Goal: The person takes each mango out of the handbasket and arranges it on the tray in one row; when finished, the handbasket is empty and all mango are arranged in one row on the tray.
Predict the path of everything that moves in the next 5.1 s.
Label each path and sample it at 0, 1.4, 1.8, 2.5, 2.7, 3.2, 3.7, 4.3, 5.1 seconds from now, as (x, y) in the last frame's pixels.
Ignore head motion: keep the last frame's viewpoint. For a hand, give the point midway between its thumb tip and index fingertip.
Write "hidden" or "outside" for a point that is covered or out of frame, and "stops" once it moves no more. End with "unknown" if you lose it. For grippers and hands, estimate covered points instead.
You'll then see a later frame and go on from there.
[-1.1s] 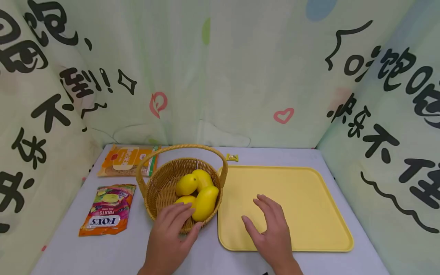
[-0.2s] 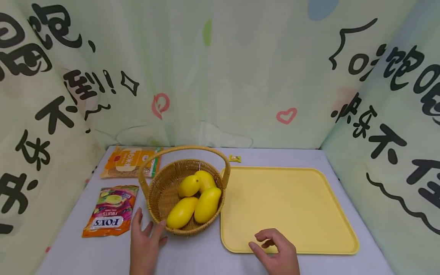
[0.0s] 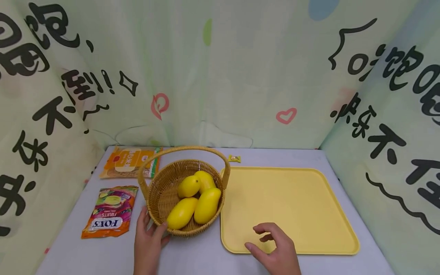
yellow mango: (189, 186) (184, 188) (184, 190) (189, 187) (196, 187) (225, 194) (258, 191) (241, 200) (234, 205)
right hand: (255, 233) (186, 189) (189, 189) (196, 190) (204, 190) (231, 197) (263, 191) (246, 196) (238, 202)

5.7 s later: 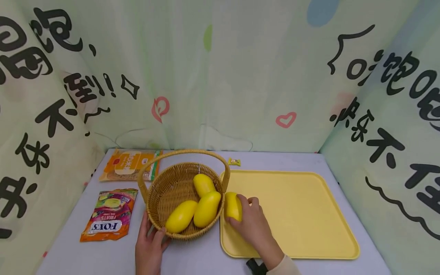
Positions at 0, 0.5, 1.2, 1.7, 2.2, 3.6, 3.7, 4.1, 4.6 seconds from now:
yellow mango: (207, 209) (207, 209) (207, 209) (207, 209) (204, 209) (196, 215) (196, 215) (196, 213) (212, 206)
right hand: (238, 206) (258, 205) (249, 210) (222, 202) (209, 199) (199, 214) (200, 213) (202, 210) (213, 205)

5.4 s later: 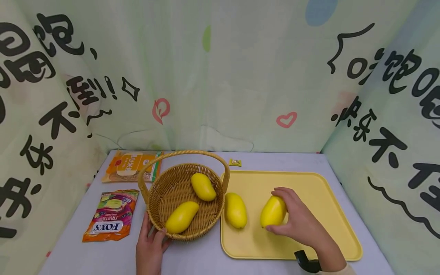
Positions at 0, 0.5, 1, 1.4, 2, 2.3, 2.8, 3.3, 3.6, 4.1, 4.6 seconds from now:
yellow mango: (274, 212) (268, 213) (261, 215) (256, 214) (252, 207) stops
right hand: (273, 209) (268, 209) (262, 211) (258, 209) (255, 210) (257, 210) (265, 201) (248, 202) (227, 199) (197, 204) (180, 210)

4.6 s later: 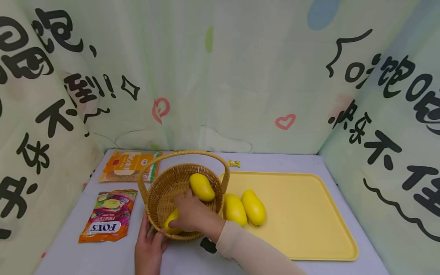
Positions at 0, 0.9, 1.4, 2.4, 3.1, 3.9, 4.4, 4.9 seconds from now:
yellow mango: (174, 221) (175, 221) (177, 222) (194, 213) (229, 209) (283, 207) (281, 212) (275, 215)
right hand: (179, 211) (179, 217) (183, 220) (195, 212) (231, 209) (283, 209) (282, 212) (278, 214)

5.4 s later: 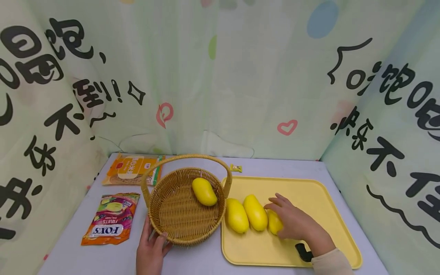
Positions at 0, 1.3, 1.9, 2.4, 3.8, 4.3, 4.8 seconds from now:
right hand: (278, 218) (280, 212) (242, 213) (218, 202) (201, 196) (202, 196) (204, 199)

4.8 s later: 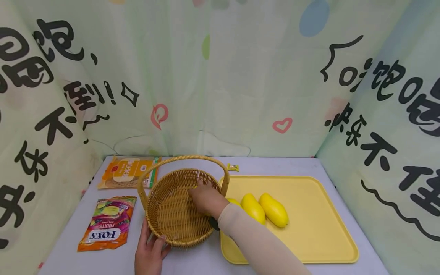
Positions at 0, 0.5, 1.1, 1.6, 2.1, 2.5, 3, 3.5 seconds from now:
yellow mango: (201, 198) (205, 210) (201, 202) (216, 207) (275, 203) (300, 209) (301, 209) (297, 211)
right hand: (202, 199) (203, 202) (198, 198) (217, 202) (275, 196) (298, 200) (299, 202) (295, 204)

